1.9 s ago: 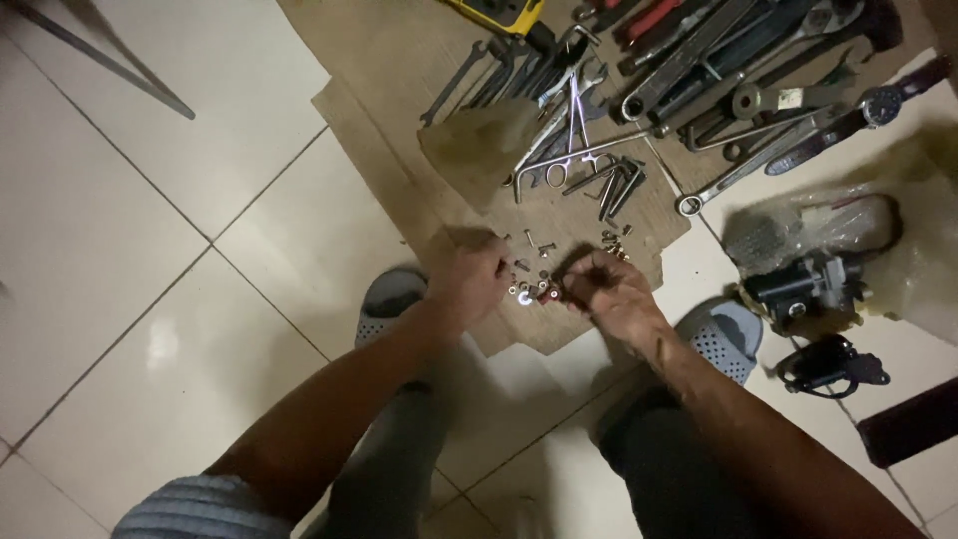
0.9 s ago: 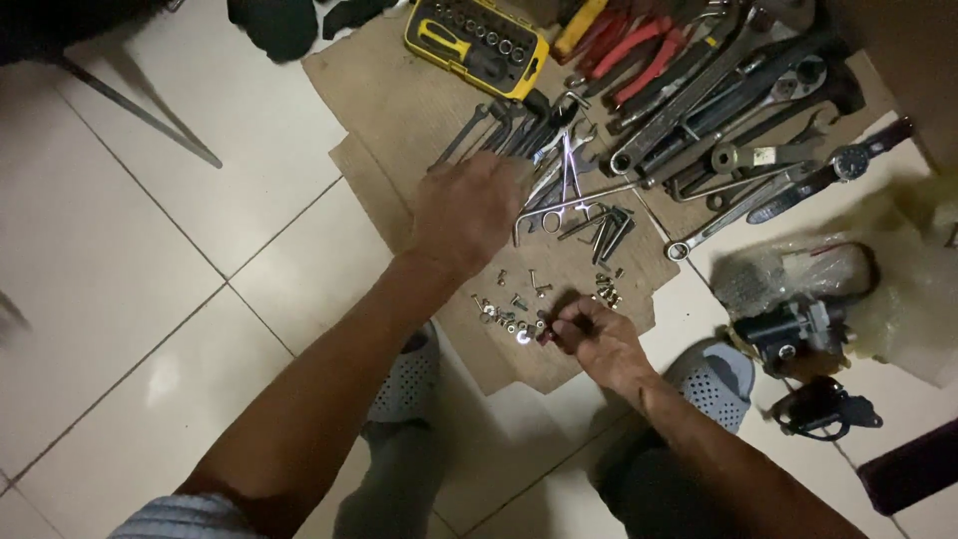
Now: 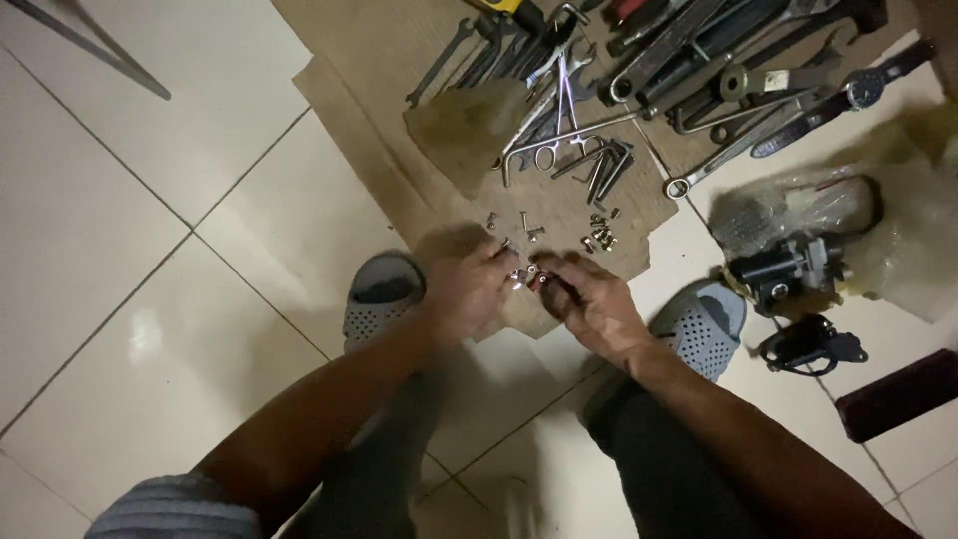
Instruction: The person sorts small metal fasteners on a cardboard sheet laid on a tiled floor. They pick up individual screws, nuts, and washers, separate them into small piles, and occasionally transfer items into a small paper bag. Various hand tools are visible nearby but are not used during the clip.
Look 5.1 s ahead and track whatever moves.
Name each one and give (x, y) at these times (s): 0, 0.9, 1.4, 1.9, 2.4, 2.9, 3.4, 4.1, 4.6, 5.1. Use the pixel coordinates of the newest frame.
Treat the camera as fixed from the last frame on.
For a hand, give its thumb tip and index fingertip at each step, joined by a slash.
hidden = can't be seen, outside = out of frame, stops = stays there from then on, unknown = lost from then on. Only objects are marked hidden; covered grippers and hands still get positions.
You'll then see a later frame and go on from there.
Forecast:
small red part: (540, 280) (543, 273) (537, 269) (537, 267) (540, 264) (541, 255) (531, 251) (544, 254) (545, 267) (537, 161)
left hand: (514, 289)/(521, 275) (537, 274)/(543, 257) (534, 256)/(537, 254) (534, 253)/(535, 250) (538, 253)/(542, 240) (537, 245)/(545, 234) (521, 238)/(537, 222) (550, 267)/(551, 238) (545, 275)/(549, 260) (507, 176)/(492, 148)
right hand: (548, 284)/(533, 259) (547, 280)/(543, 269) (545, 282)/(543, 277) (547, 281)/(541, 276) (542, 277)/(541, 263) (541, 273)/(547, 253) (558, 277)/(549, 258) (551, 270)/(543, 262) (552, 281)/(547, 272) (547, 172)/(546, 165)

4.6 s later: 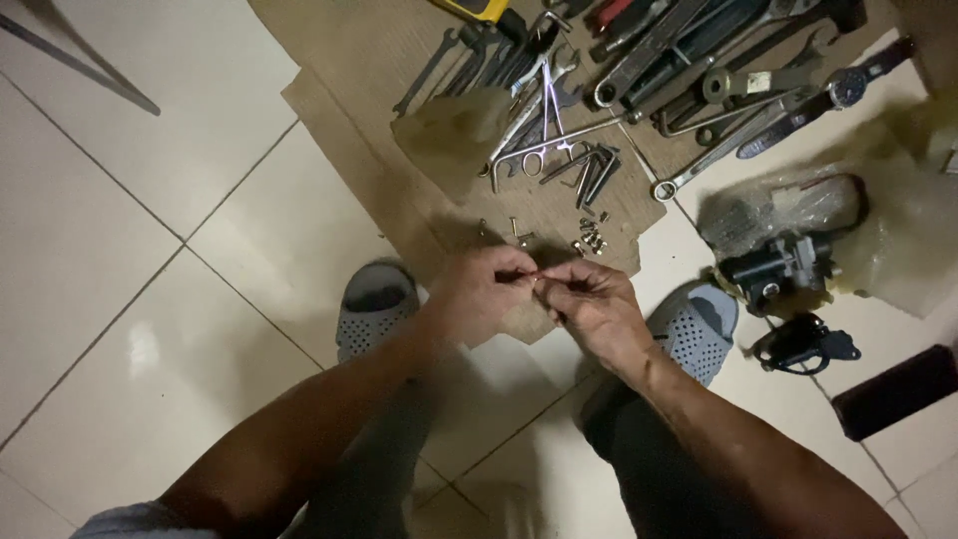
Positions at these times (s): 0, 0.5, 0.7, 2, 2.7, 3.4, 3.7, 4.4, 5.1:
small red part: (536, 274) (523, 171) (516, 134) hidden hidden hidden hidden hidden hidden
small dark round fastener: hidden hidden hidden (513, 148) (526, 160) (597, 235) (595, 245) hidden hidden
left hand: (535, 282)/(540, 267) (493, 186)/(478, 159) (472, 162)/(460, 128) (451, 204)/(440, 219) (466, 197)/(460, 180) (581, 231)/(589, 235) (588, 234)/(591, 248) (415, 104)/(417, 101) outside
right hand: (543, 288)/(538, 279) (533, 181)/(532, 174) (524, 146)/(522, 138) (521, 155)/(499, 127) (538, 156)/(516, 137) (602, 244)/(604, 208) (598, 257)/(595, 243) (598, 277)/(600, 289) (614, 292)/(615, 302)

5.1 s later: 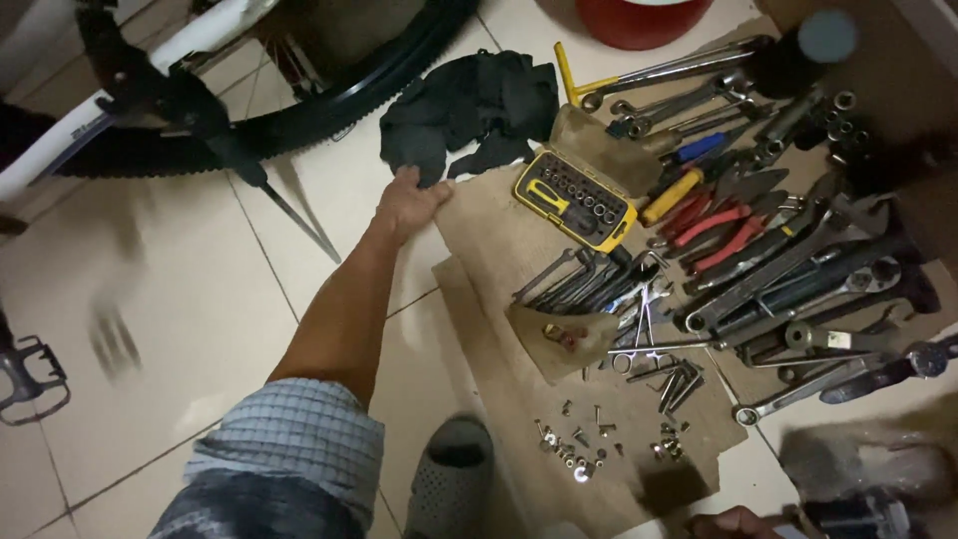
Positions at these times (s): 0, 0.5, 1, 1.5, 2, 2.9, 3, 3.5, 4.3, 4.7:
translucent brownish small bag: (563, 338) (563, 338) (563, 338) (563, 338) (563, 338) (563, 338) (563, 338) (547, 337) (520, 299) (517, 294)
black rag with a loop: (419, 132) (351, 185) (458, 464) (486, 462) (482, 462) (502, 474) stops
small dark round fastener: hidden hidden (759, 486) outside (822, 523) hidden hidden hidden hidden hidden
left hand: (451, 180)/(416, 172) (287, 168)/(253, 149) (481, 481)/(499, 454) (526, 521)/(539, 504) (513, 499)/(524, 477) (622, 456)/(582, 403) (607, 422)/(559, 375) (528, 329)/(546, 317) (497, 301)/(494, 280) (546, 452)/(553, 412)
right hand: (690, 506)/(691, 518) outside/(694, 524) (770, 506)/(768, 491) outside (831, 535)/outside (656, 514)/(645, 500) (659, 504)/(653, 497) (666, 499)/(668, 505) (619, 473)/(625, 476) (590, 477)/(592, 451)

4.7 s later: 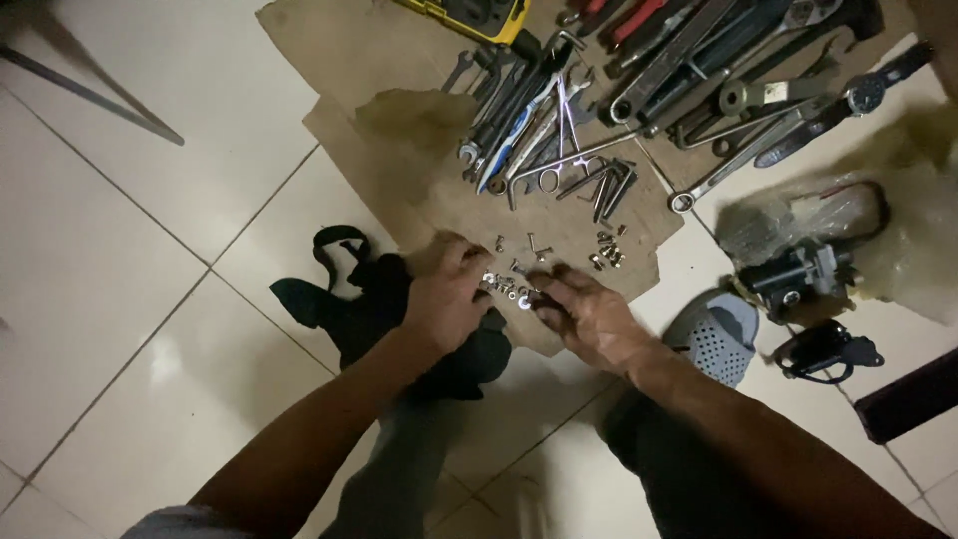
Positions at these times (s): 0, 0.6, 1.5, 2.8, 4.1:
left hand: (488, 295)/(489, 254) (485, 277)/(483, 269) (488, 281)/(495, 276) (467, 242)/(474, 241) (490, 276)/(483, 266)
right hand: (532, 305)/(531, 280) (535, 280)/(542, 272) (549, 297)/(555, 279) (542, 273)/(544, 261) (534, 285)/(519, 280)

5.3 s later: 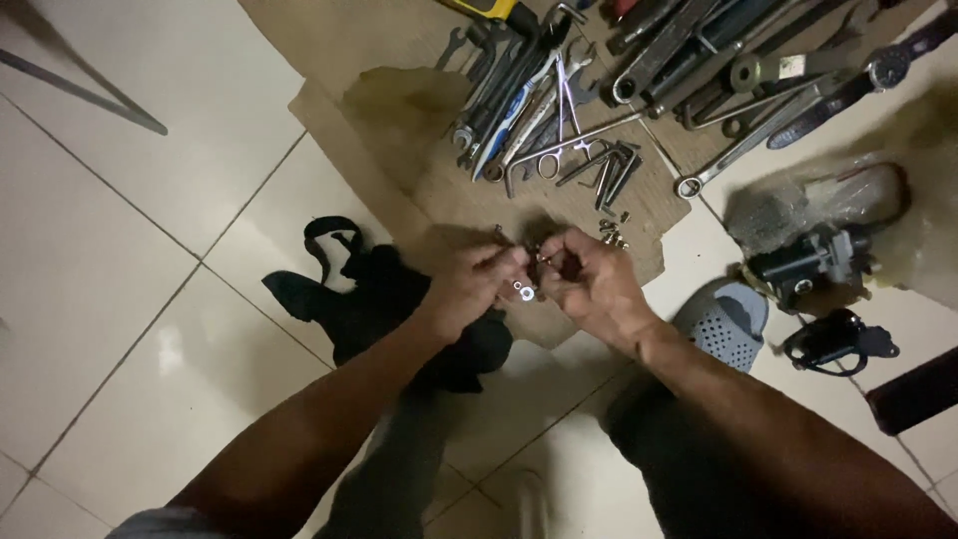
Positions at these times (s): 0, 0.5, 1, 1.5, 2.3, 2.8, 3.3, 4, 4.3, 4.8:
small silver screw: (542, 258) (562, 262) (567, 251) hidden hidden hidden hidden hidden hidden hidden
left hand: (518, 250)/(521, 252) (555, 253)/(554, 254) (559, 248)/(565, 262) (513, 233)/(515, 245) (477, 233)/(485, 213) (483, 226)/(487, 207) (438, 103)/(433, 92) (470, 134)/(472, 126) (496, 265)/(490, 246) (498, 246)/(499, 245)
right hand: (544, 282)/(542, 271) (564, 272)/(561, 255) (569, 261)/(566, 242) (647, 312)/(589, 246) (559, 280)/(551, 265) (564, 271)/(559, 269) (575, 279)/(566, 273) (578, 288)/(575, 276) stops

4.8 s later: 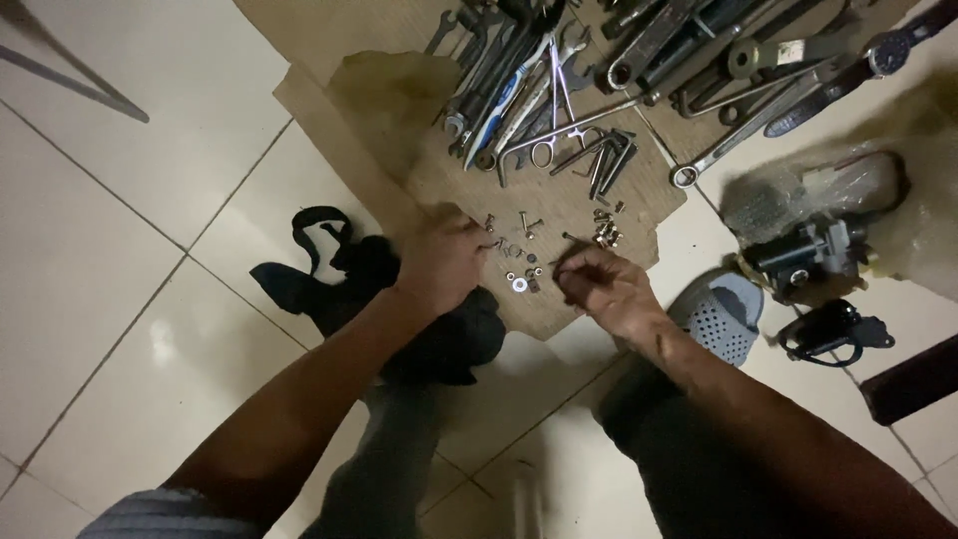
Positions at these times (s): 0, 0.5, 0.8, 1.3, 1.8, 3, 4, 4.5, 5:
wide silver washer: (518, 284) (518, 284) (518, 284) (518, 284) (518, 284) (525, 290) (625, 243) stops
thin silver ring washer: hidden (507, 238) (509, 242) (486, 259) hidden (520, 285) (483, 252) stops
left hand: (487, 236)/(489, 235) (502, 243)/(500, 230) (504, 248)/(504, 225) (485, 276)/(489, 253) (497, 281)/(497, 262) (527, 285)/(523, 273) (484, 259)/(475, 230) (480, 247)/(476, 239) (485, 248)/(474, 249)
right hand: (563, 276)/(562, 271) (565, 278)/(565, 268) (569, 275)/(570, 264) (542, 284)/(544, 280) (534, 287)/(533, 276) (539, 281)/(534, 293) (621, 254)/(635, 244) (519, 259)/(527, 257) (521, 248)/(528, 245)

